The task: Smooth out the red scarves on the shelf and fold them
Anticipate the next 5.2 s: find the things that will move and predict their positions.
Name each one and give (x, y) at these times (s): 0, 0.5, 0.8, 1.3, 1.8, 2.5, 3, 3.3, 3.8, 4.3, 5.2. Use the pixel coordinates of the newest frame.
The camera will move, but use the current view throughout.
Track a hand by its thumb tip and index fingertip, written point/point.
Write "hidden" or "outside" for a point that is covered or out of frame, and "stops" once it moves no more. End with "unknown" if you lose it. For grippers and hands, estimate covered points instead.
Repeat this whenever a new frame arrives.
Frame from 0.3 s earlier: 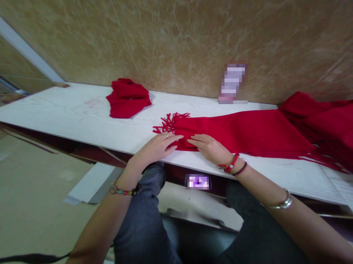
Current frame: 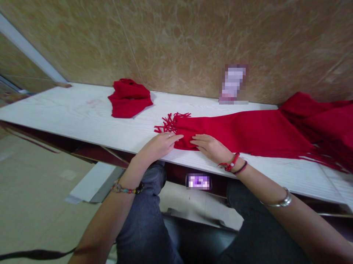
left hand: (173, 142)/(183, 136) (175, 143)/(180, 143) (174, 145)/(177, 146) (177, 149)/(178, 149) (178, 148)/(179, 151) (174, 146)/(179, 146) (174, 148)/(178, 150) (175, 149)/(180, 151) (175, 149)/(180, 151) (181, 149)/(179, 154) (194, 150)/(199, 142)
right hand: (197, 146)/(189, 144) (198, 145)/(190, 142) (197, 147)/(190, 144) (198, 148)/(190, 146) (197, 149)/(190, 146) (199, 148)/(191, 145) (202, 148)/(191, 148) (204, 147)/(193, 146) (205, 147)/(192, 147) (219, 148)/(201, 147) (212, 147)/(208, 133)

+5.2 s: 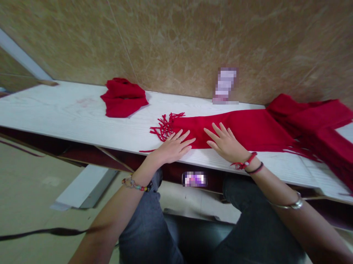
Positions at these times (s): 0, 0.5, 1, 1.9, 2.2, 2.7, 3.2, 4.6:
left hand: (190, 147)/(195, 140) (189, 142)/(191, 139) (193, 143)/(194, 134) (189, 144)/(191, 135) (189, 144)/(190, 135) (177, 133)/(182, 128) (165, 128)/(173, 126) (174, 128)/(176, 114)
right hand: (207, 144)/(203, 131) (212, 138)/(209, 129) (197, 122)/(193, 117) (179, 115)/(178, 115) (181, 119)/(176, 116) (190, 138)/(187, 128) (189, 146)/(183, 140) (195, 122)/(192, 123)

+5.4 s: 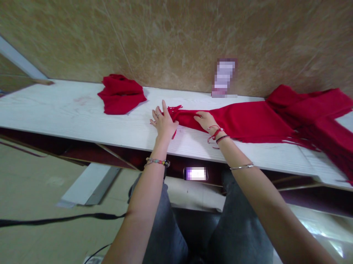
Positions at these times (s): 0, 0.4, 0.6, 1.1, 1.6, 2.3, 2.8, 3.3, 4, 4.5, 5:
left hand: (175, 122)/(163, 101) (168, 119)/(157, 98) (173, 123)/(160, 100) (149, 118)/(138, 101) (172, 125)/(174, 120) (167, 120)/(170, 117) (175, 118)/(176, 114) (181, 120)/(184, 114) (170, 119)/(167, 110) (164, 119)/(164, 112) (167, 115)/(169, 111)
right hand: (194, 117)/(191, 117) (195, 118)/(191, 117) (195, 118)/(191, 117) (192, 123)/(185, 120) (185, 141)/(179, 136) unknown

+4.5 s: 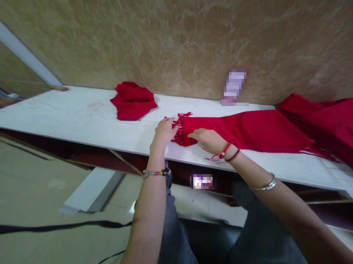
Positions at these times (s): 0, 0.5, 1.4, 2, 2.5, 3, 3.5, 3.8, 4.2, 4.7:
left hand: (177, 126)/(176, 119) (180, 121)/(182, 118) (184, 136)/(186, 135) (184, 143)/(185, 146) (185, 142)/(186, 146) (185, 132)/(188, 134) (183, 130)/(182, 120) (186, 133)/(181, 129) (180, 131)/(177, 130) (176, 134)/(178, 125)
right hand: (198, 138)/(189, 137) (195, 117)/(194, 122) (194, 144)/(192, 147) (192, 147)/(190, 146) (194, 142)/(191, 145) (194, 135)/(192, 136) (200, 123)/(196, 124) (201, 120)/(198, 122) (203, 124)/(200, 127) (194, 135)/(191, 135)

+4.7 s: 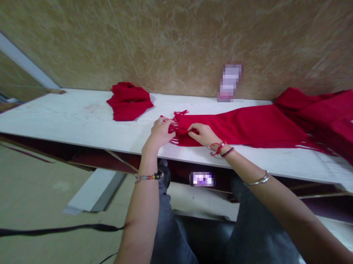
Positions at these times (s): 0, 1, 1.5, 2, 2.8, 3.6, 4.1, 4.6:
left hand: (172, 133)/(174, 124) (174, 131)/(181, 130) (150, 131)/(156, 134) (174, 141)/(175, 140) (155, 129)/(149, 127) (186, 124)/(186, 122) (177, 119)/(177, 116) (169, 114)/(169, 110)
right hand: (190, 133)/(187, 134) (187, 138)/(186, 139) (185, 144)/(183, 146) (193, 142)/(190, 132) unknown

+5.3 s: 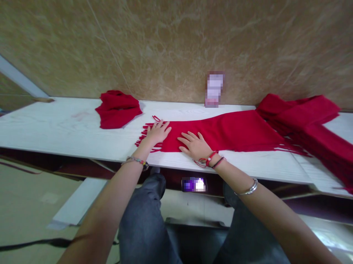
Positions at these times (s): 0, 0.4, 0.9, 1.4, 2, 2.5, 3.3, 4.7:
left hand: (170, 128)/(168, 122) (177, 133)/(178, 125) (179, 128)/(174, 121) (185, 130)/(183, 123) (188, 129)/(189, 121) (189, 133)/(189, 125) (192, 127)/(192, 122) (168, 123)/(169, 124)

